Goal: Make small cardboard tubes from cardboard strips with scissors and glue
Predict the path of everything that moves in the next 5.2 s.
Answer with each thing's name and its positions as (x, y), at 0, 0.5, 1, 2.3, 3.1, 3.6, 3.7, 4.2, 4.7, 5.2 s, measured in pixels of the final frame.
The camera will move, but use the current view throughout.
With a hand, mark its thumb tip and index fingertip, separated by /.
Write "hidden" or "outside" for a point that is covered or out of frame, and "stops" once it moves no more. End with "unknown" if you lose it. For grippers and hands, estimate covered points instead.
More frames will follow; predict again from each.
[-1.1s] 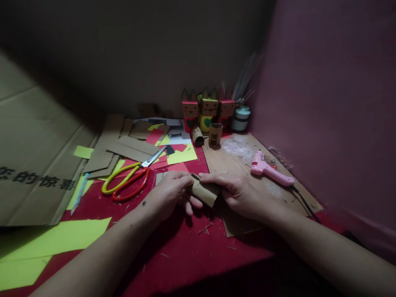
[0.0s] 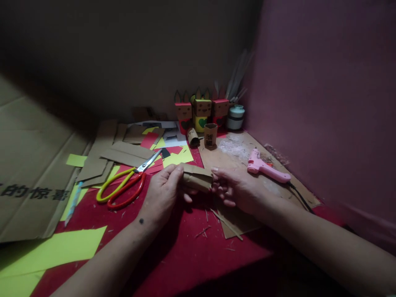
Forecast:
brown cardboard strip rolled into a tube: (197, 178) (198, 176) (196, 174) (197, 171) (193, 171) (195, 169) (198, 169) (196, 171) (200, 170) (201, 166)
left hand: (188, 168)/(190, 174) (191, 167)/(194, 174) (200, 175)/(196, 175) (196, 174)/(196, 173) (199, 178)/(199, 173) (193, 172)/(191, 171) (195, 173)/(194, 170) (199, 177)/(199, 171) (201, 177)/(201, 173) (199, 177)/(197, 169)
right hand: (210, 169)/(213, 182) (208, 175)/(209, 181) (207, 177)/(205, 180) (204, 174)/(201, 175) (199, 180)/(193, 176) (203, 173)/(201, 172) (201, 175)/(197, 171) (200, 180)/(194, 171) (201, 178)/(196, 169) (207, 170)/(205, 166)

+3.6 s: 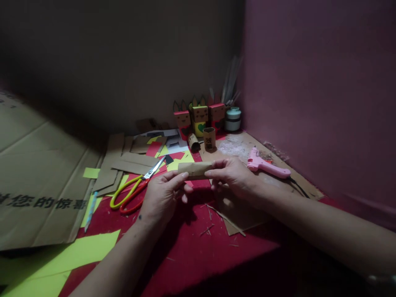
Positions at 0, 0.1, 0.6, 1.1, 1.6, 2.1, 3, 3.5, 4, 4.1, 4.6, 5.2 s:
brown cardboard strip rolled into a tube: (195, 171) (198, 170) (196, 172) (199, 171) (200, 168) (201, 171) (190, 173) (194, 178) (194, 176) (194, 177) (198, 174) (213, 170)
left hand: (193, 174)/(192, 173) (195, 175)/(194, 173) (199, 178)/(200, 173) (201, 178)/(201, 174) (198, 178)/(197, 171) (199, 177)/(200, 178) (194, 175)/(195, 173) (193, 181)/(195, 179) (194, 181)/(199, 175) (194, 182)/(198, 174) (191, 179)/(193, 169) (194, 174)/(194, 170)
right hand: (202, 174)/(201, 174) (200, 176)/(198, 173) (200, 181)/(193, 172) (200, 178)/(195, 171) (206, 171)/(205, 168) (201, 179)/(199, 176) (206, 177)/(209, 161) (202, 188)/(197, 170) (204, 184)/(197, 169) (202, 188)/(195, 169) (203, 180)/(199, 167) (202, 182)/(203, 167)

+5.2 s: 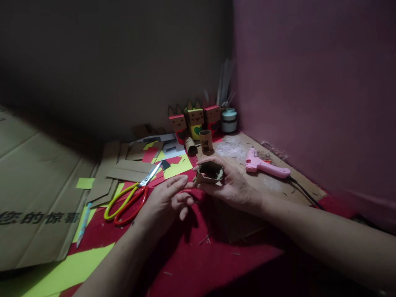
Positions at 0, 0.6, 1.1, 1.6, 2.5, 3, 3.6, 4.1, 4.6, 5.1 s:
brown cardboard strip rolled into a tube: (209, 174) (202, 185) (199, 186) (199, 187) (203, 189) (202, 194) (207, 177) (209, 192) (210, 199) (209, 191)
left hand: (190, 180)/(191, 175) (202, 195)/(199, 187) (202, 197)/(204, 198) (197, 192)/(200, 193) (196, 196)/(196, 195) (199, 198)/(200, 198) (199, 183)/(201, 183) (198, 204)/(207, 191) (204, 209)/(201, 216) (203, 208)/(202, 202)
right hand: (198, 187)/(198, 171) (201, 195)/(194, 174) (195, 194)/(192, 177) (202, 195)/(194, 177) (200, 216)/(192, 200) (201, 218)/(194, 205) (194, 202)/(193, 163) (209, 217)/(203, 201) (213, 230)/(203, 215) (206, 218)/(202, 202)

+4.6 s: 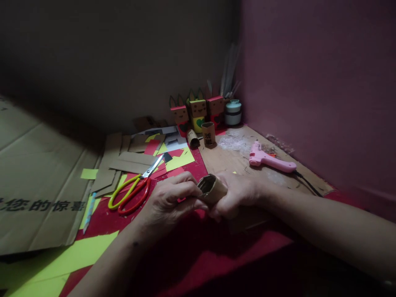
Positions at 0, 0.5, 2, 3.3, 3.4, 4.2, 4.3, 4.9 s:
brown cardboard strip rolled into a tube: (212, 191) (211, 184) (204, 182) (196, 169) (194, 170) (206, 175) (206, 176) (209, 181)
left hand: (206, 200)/(202, 207) (205, 200)/(204, 193) (208, 192)/(209, 199) (193, 174)/(194, 175) (198, 178)/(198, 181) (197, 187)/(198, 171) (197, 186)/(200, 175) (196, 179)/(196, 162)
right hand: (214, 221)/(205, 207) (208, 209)/(204, 194) (198, 188)/(195, 175) (201, 174)/(207, 150) (196, 187)/(196, 152) (199, 192)/(191, 168) (200, 194)/(192, 173) (206, 198)/(196, 191)

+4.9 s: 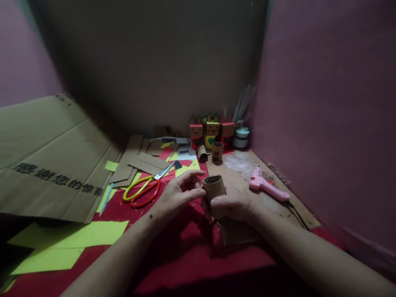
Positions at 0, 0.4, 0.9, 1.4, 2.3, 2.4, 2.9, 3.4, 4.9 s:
brown cardboard strip rolled into a tube: (215, 192) (221, 194) (219, 206) (212, 194) (217, 195) (217, 191) (202, 180) (211, 201) hidden
left hand: (205, 188)/(206, 175) (197, 179)/(199, 181) (211, 199)/(214, 191) (206, 191)/(207, 186) (198, 180)/(201, 175) (203, 183)/(205, 177) (189, 175)/(194, 178) (203, 188)/(205, 186) (199, 190)/(199, 197)
right hand: (211, 205)/(203, 199) (226, 198)/(208, 196) (228, 217)/(210, 211) (212, 206)/(202, 199) (221, 191)/(203, 197) (218, 181)/(201, 197) (220, 172)/(201, 179) (209, 202)/(201, 186) unknown

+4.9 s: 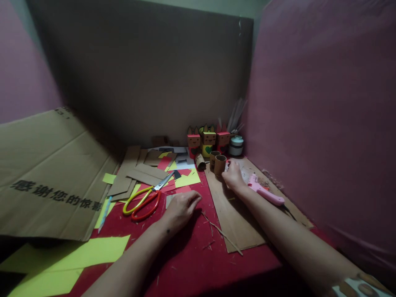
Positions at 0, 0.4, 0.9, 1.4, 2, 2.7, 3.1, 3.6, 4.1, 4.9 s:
left hand: (201, 199)/(201, 205) (201, 194)/(194, 205) (202, 193)/(197, 202) (203, 196)/(198, 204) (201, 206)/(194, 206) (201, 205)/(197, 208) (202, 198)/(197, 212) (202, 200)/(197, 206) (198, 190)/(194, 209) (202, 194)/(193, 211)

